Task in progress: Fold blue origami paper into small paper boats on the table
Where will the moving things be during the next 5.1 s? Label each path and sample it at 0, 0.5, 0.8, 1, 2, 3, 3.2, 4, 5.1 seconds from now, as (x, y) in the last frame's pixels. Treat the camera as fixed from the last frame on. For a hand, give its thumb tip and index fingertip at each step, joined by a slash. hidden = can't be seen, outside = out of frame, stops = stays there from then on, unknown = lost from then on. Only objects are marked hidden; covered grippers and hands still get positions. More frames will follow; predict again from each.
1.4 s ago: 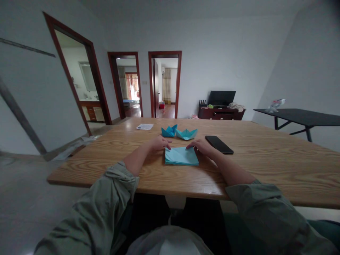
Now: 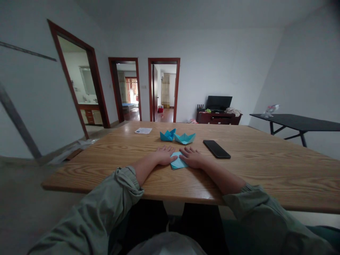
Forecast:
light blue origami paper sheet: (178, 161) (180, 161) (184, 160) (184, 159) hidden (182, 141) (181, 144) (179, 154) (179, 160)
right hand: (180, 156)/(180, 149) (182, 157)/(180, 149) (193, 156)/(186, 152) (193, 154)/(187, 149) (190, 142)/(189, 141) (189, 139)/(186, 140) (191, 141)/(188, 142) (189, 155)/(187, 150) (183, 158)/(179, 155)

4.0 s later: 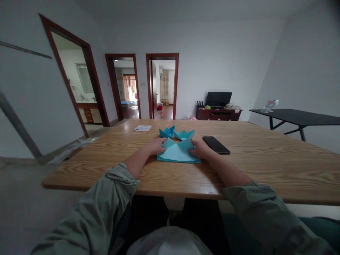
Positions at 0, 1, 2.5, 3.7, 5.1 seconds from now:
light blue origami paper sheet: (178, 151) (178, 156) (181, 160) (182, 154) (175, 152)
left hand: (166, 150)/(169, 141) (174, 152)/(176, 150) (180, 157)/(182, 147) (175, 163)/(178, 152) (172, 154)/(173, 150)
right hand: (189, 152)/(186, 146) (183, 154)/(179, 151) (179, 153)/(177, 146) (187, 149)/(185, 146) (182, 155)/(181, 154)

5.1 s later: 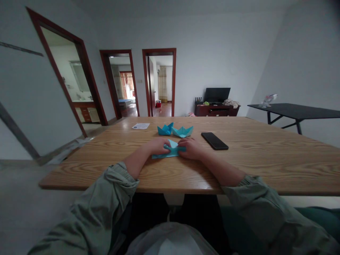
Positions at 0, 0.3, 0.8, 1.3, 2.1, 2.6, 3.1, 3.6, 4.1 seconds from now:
light blue origami paper sheet: (173, 149) (172, 150) (173, 150) (173, 150) (173, 154) (175, 153) (176, 137) (177, 131) (179, 131)
left hand: (169, 151)/(171, 147) (170, 152)/(171, 150) (171, 148)/(168, 150) (168, 150)/(167, 144) (166, 156)/(168, 143) (168, 155)/(170, 150) (167, 138)/(165, 137) (163, 129)/(157, 123) (166, 133)/(160, 131)
right hand: (180, 153)/(179, 151) (178, 152)/(176, 152) (180, 146)/(182, 147) (183, 147)/(184, 143) (179, 153)/(180, 143) (180, 153)/(179, 139) (187, 138)/(187, 138) (192, 129)/(196, 123) (197, 126)/(200, 122)

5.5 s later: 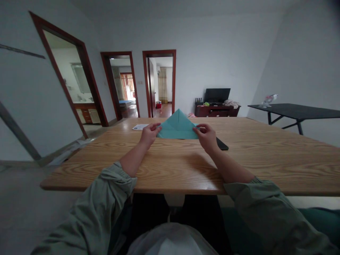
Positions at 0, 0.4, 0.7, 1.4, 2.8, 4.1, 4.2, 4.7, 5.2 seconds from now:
light blue origami paper sheet: (178, 127) (179, 127) (178, 129) (177, 131) (175, 144) (175, 149) stops
left hand: (163, 127)/(161, 124) (165, 130)/(164, 132) (166, 131)/(165, 134) (165, 132)/(164, 134) (165, 145)/(160, 148) (168, 151)/(167, 144) (168, 152)/(166, 145) (167, 153)/(164, 147) (167, 154)/(165, 148)
right hand: (194, 128)/(196, 127) (195, 127)/(197, 126) (194, 128)/(195, 126) (192, 130)/(193, 137) (186, 144)/(193, 148) (187, 150)/(184, 146) (187, 150)/(184, 146) (184, 153)/(184, 148) (184, 154)/(185, 147)

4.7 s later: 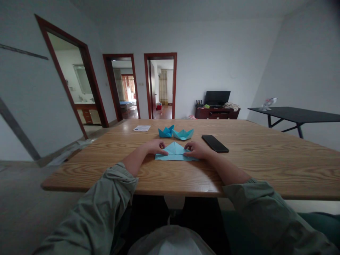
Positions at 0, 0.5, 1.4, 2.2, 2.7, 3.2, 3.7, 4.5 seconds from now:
left hand: (168, 155)/(164, 149) (168, 156)/(166, 149) (166, 154)/(164, 149) (164, 149)/(165, 146) (163, 147)/(166, 144) (165, 148)/(167, 145) (165, 149)/(167, 145) (169, 153)/(169, 147)
right hand: (185, 155)/(185, 150) (184, 155)/(186, 149) (186, 154)/(188, 148) (189, 148)/(189, 145) (189, 150)/(188, 144) (190, 150)/(187, 145) (190, 149)/(187, 145) (186, 152)/(186, 148)

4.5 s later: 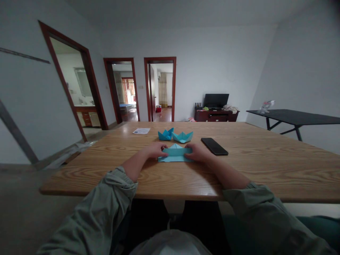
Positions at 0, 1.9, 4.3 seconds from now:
right hand: (186, 155)/(185, 151) (146, 233)/(145, 233) (165, 220)/(164, 214)

